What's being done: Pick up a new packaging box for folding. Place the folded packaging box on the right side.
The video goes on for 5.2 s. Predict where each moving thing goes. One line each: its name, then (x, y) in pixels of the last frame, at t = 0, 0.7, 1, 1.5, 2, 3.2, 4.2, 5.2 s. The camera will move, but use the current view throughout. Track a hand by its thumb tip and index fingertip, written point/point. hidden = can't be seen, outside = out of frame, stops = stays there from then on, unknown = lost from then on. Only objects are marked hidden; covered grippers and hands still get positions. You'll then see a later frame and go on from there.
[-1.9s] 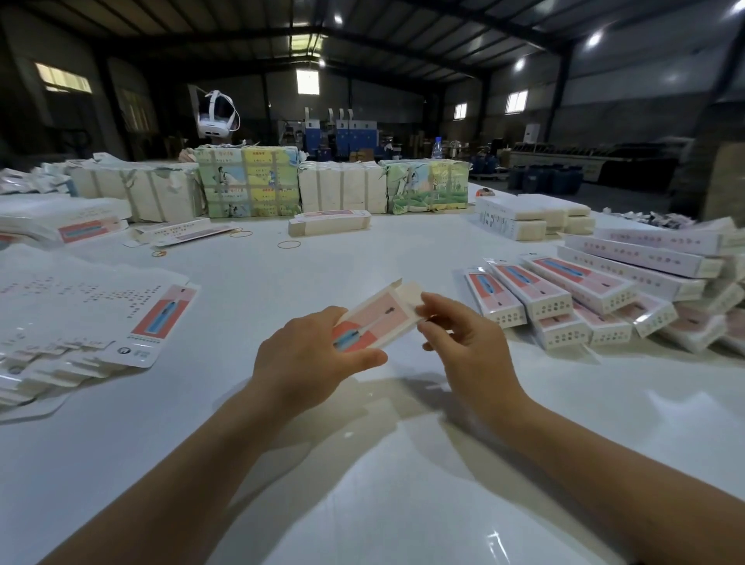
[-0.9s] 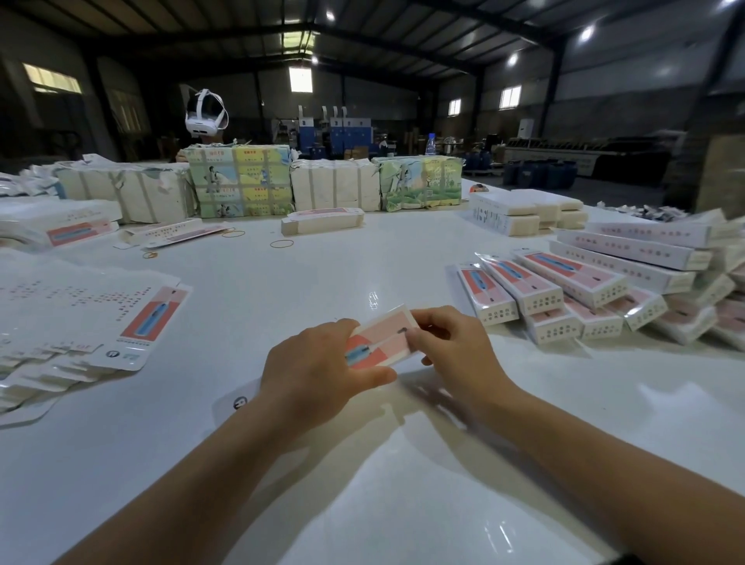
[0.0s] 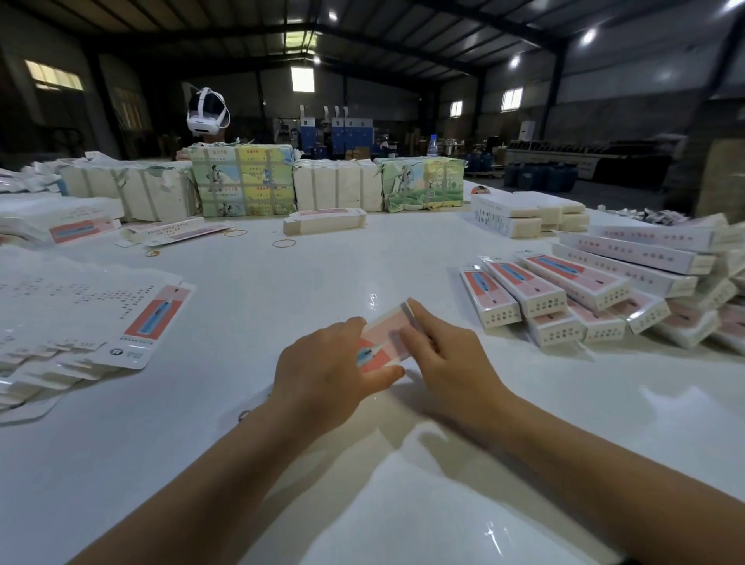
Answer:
pink and white toothbrush box: (359, 353) (360, 347) (364, 349) (366, 344) (358, 361) (673, 218) stops
pink and white toothbrush box: (137, 317) (137, 317) (137, 317) (137, 317) (137, 317) (137, 317) (104, 312) (345, 360)
left hand: (404, 357)/(368, 331) (398, 370)/(364, 310) (396, 376)/(361, 319) (410, 347)/(371, 305) (390, 376)/(369, 320) (371, 355)/(368, 344) (134, 322)/(68, 309) (312, 340)/(316, 335)
right hand: (406, 317)/(394, 307) (422, 321)/(406, 302) (430, 317)/(401, 296) (411, 324)/(392, 287) (396, 374)/(377, 308) (479, 212)/(467, 204) (383, 354)/(372, 345) (422, 318)/(418, 310)

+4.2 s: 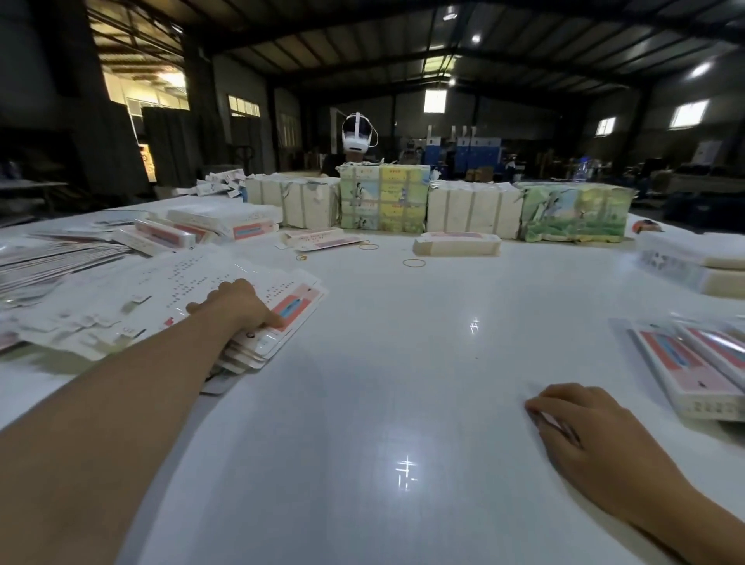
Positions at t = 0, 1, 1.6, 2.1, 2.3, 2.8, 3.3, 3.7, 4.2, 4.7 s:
pink and white toothbrush box: (270, 309) (503, 419) (501, 390) (500, 394) (499, 393) (494, 391) (497, 414) (510, 412) (528, 412) (518, 406)
left hand: (289, 322)/(244, 301) (457, 381)/(460, 376) (541, 422)/(483, 327) (515, 428)/(486, 362) (527, 442)/(495, 375) (522, 426)/(486, 367) (534, 454)/(500, 380) (555, 447)/(507, 376) (579, 448)/(525, 376) (556, 432)/(514, 358)
right hand: (536, 417)/(519, 401) (595, 386)/(590, 375) (561, 382)/(557, 349) (553, 415)/(543, 398) (564, 393)/(559, 383) (585, 382)/(577, 361) (567, 397)/(559, 370) (579, 378)/(580, 345) (584, 376)/(574, 345) (597, 368)/(578, 347)

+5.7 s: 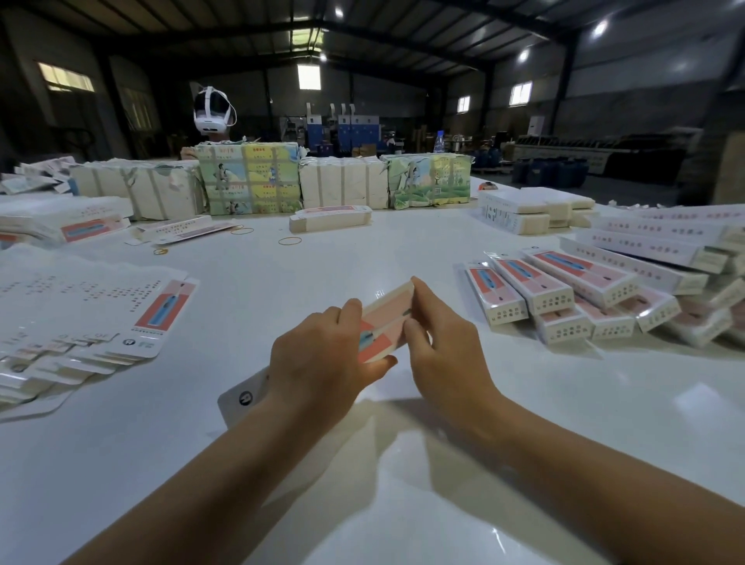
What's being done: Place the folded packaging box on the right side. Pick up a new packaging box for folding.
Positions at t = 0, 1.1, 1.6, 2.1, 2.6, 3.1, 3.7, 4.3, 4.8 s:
pink and white toothbrush box: (359, 341) (340, 334) outside hidden hidden hidden hidden hidden hidden
pink and white toothbrush box: (145, 310) (145, 310) (145, 310) (145, 310) (145, 310) (140, 305) (145, 283) (351, 342) (330, 325)
left hand: (398, 348)/(358, 295) (360, 354)/(331, 305) unknown
right hand: (410, 316)/(393, 313) (379, 360)/(374, 311) outside (735, 124)/(733, 108) (386, 347)/(376, 338) (383, 351)/(372, 340) (382, 353)/(370, 342) (407, 314)/(412, 334) (400, 308)/(395, 284)

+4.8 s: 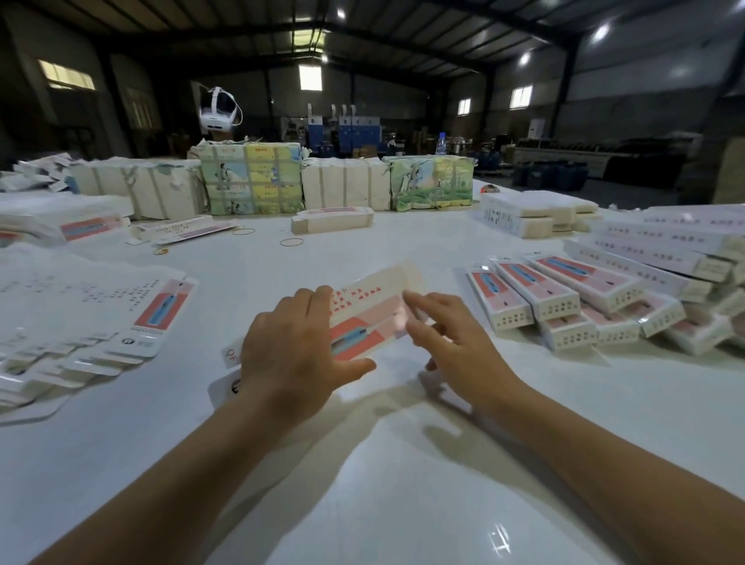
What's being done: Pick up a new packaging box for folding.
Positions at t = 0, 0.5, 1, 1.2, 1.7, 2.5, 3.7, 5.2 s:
pink and white toothbrush box: (334, 330) (344, 335) (336, 339) (328, 328) (341, 334) (349, 338) (357, 343) (339, 350)
left hand: (374, 356)/(333, 282) (368, 373)/(341, 295) (372, 371)/(356, 314) (362, 352)/(349, 302) (376, 358)/(361, 303) (381, 357)/(361, 308) (392, 355)/(366, 302) (360, 369)/(343, 313)
right hand: (407, 313)/(401, 288) (413, 321)/(422, 329) (407, 334)/(404, 306) (442, 299)/(439, 271) (423, 306)/(425, 257) (415, 307)/(473, 241) (436, 287)/(418, 277) (389, 364)/(377, 314)

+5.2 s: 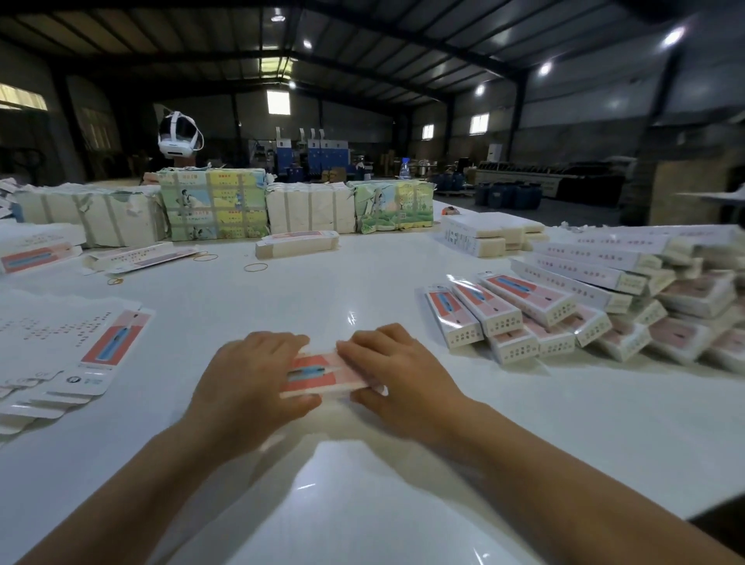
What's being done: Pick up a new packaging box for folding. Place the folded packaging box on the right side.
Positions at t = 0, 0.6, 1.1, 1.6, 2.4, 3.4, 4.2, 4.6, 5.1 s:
pink and white toothbrush box: (297, 375) (608, 207) (592, 243) stops
pink and white toothbrush box: (92, 345) (92, 345) (92, 345) (92, 345) (68, 337) (310, 374) (298, 379) (298, 368) (297, 374)
right hand: (349, 385)/(337, 337) (624, 207)/(631, 205) (494, 230)/(487, 218) (364, 376)/(354, 370) (358, 375)/(348, 364) (371, 352)/(374, 331) (356, 379)/(343, 365) (384, 333)/(378, 314) (370, 346)/(392, 283)

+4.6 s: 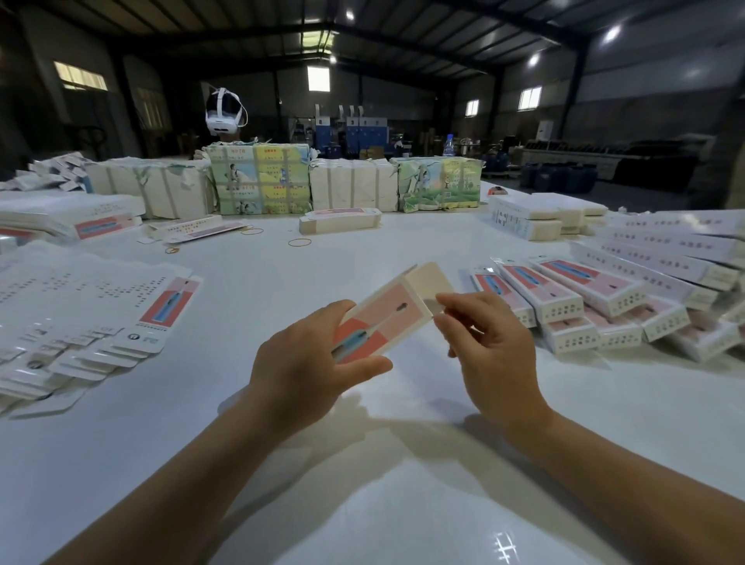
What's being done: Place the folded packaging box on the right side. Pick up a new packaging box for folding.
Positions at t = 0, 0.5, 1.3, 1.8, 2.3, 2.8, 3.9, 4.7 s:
pink and white toothbrush box: (343, 344) (341, 350) (361, 350) (366, 358) (355, 357) (357, 357) (353, 352) (341, 333)
left hand: (389, 360)/(370, 308) (394, 364)/(370, 313) (421, 358)/(377, 306) (422, 372)/(389, 320) (405, 366)/(374, 320) (406, 372)/(379, 321) (401, 356)/(365, 313) (373, 352)/(341, 303)
right hand: (437, 313)/(434, 292) (423, 325)/(451, 260) (431, 298)/(481, 245) (422, 318)/(422, 280) (428, 314)/(419, 290) (441, 319)/(425, 291) (423, 320)/(406, 304) (416, 356)/(405, 315)

